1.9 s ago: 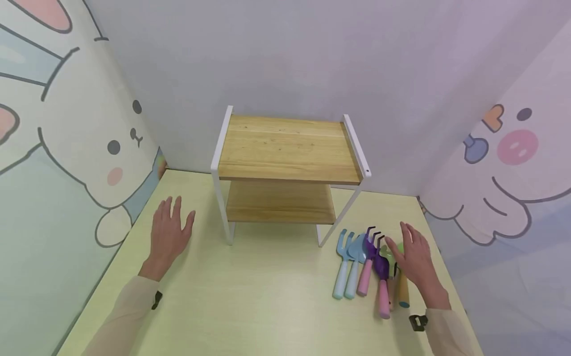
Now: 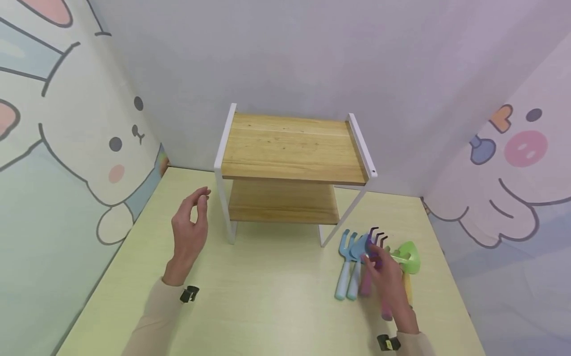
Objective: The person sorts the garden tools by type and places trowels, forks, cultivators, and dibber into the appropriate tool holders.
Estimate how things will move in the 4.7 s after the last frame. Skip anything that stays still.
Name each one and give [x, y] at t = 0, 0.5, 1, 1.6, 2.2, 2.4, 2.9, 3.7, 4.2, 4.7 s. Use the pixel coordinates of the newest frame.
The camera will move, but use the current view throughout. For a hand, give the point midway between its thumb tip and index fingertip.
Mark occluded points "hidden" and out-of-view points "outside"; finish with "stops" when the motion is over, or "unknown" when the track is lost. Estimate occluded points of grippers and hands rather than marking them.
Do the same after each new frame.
light blue garden fork: [347, 264] [347, 264] [347, 264] [345, 263] [348, 265] [349, 266] [348, 272] [349, 279] [354, 280] [358, 280]
left hand: [201, 195] [210, 197] [218, 198] stops
right hand: [368, 255] [354, 264] [348, 270] [345, 277] [349, 277] [352, 278] [353, 285] [357, 291] [361, 294] [367, 296]

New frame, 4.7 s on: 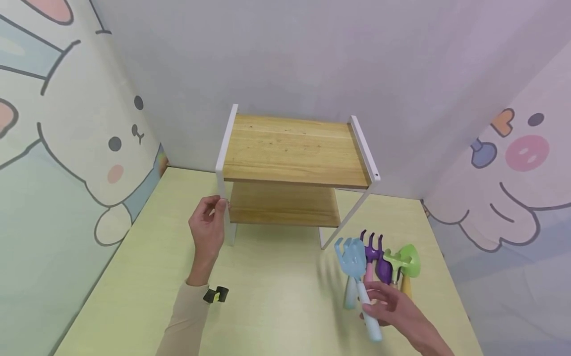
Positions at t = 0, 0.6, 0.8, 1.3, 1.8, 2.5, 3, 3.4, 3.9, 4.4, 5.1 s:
light blue garden fork: [359, 283] [363, 275] [364, 271] [364, 251] [359, 227] [343, 200] [328, 183] [315, 171] [299, 162] [287, 155] [273, 149]
right hand: [368, 300] [372, 294] [371, 289] [371, 274] [365, 248] [347, 220] [332, 201] [320, 188] [302, 176] [286, 165] [271, 156]

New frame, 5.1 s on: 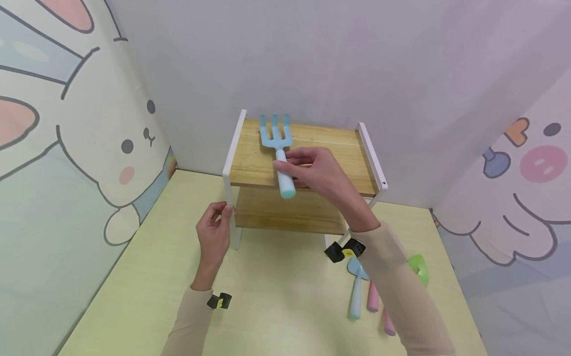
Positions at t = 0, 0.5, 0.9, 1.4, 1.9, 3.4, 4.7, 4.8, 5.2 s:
light blue garden fork: [280, 153] [275, 150] [272, 147] stops
right hand: [278, 161] [271, 158] [267, 155] [266, 150] [274, 153] [311, 182] [338, 227] [340, 230] [347, 240]

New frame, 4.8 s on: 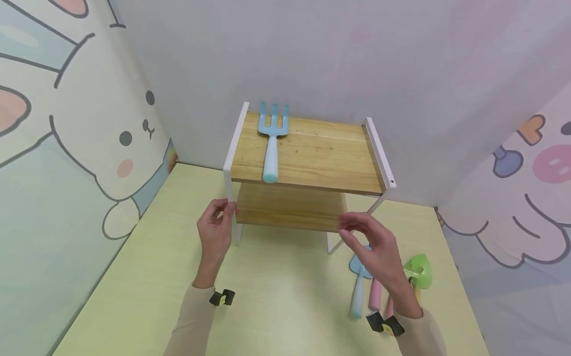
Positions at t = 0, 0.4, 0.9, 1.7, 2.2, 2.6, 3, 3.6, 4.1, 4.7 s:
right hand: [345, 230] [352, 240] [358, 252] [367, 268] [366, 275] [366, 283] [363, 289] [360, 292] [360, 293] [368, 294]

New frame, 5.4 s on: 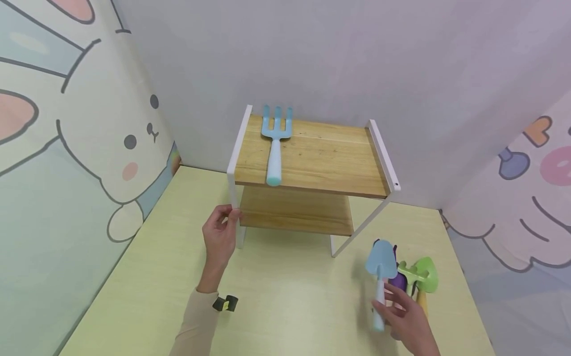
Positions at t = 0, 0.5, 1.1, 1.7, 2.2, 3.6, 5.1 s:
light blue trowel: [381, 281] [382, 280] [375, 280] [363, 272] [351, 261] [326, 227] [298, 200]
right hand: [381, 298] [381, 298] [375, 297] [363, 291] [351, 282] [326, 243] [296, 211]

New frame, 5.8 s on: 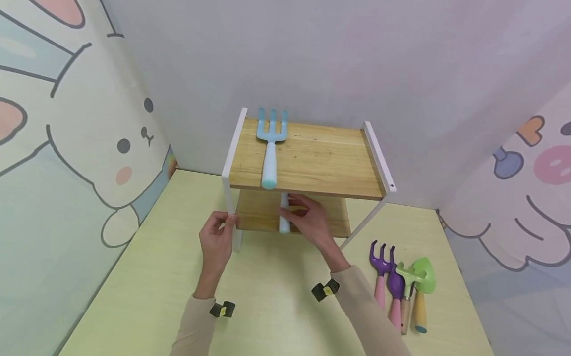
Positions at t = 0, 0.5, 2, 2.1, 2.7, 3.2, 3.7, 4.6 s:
light blue trowel: [285, 199] [275, 197] [269, 196] stops
right hand: [282, 203] [272, 199] [269, 191] [269, 193] [278, 204] [285, 211] [294, 218] [313, 238]

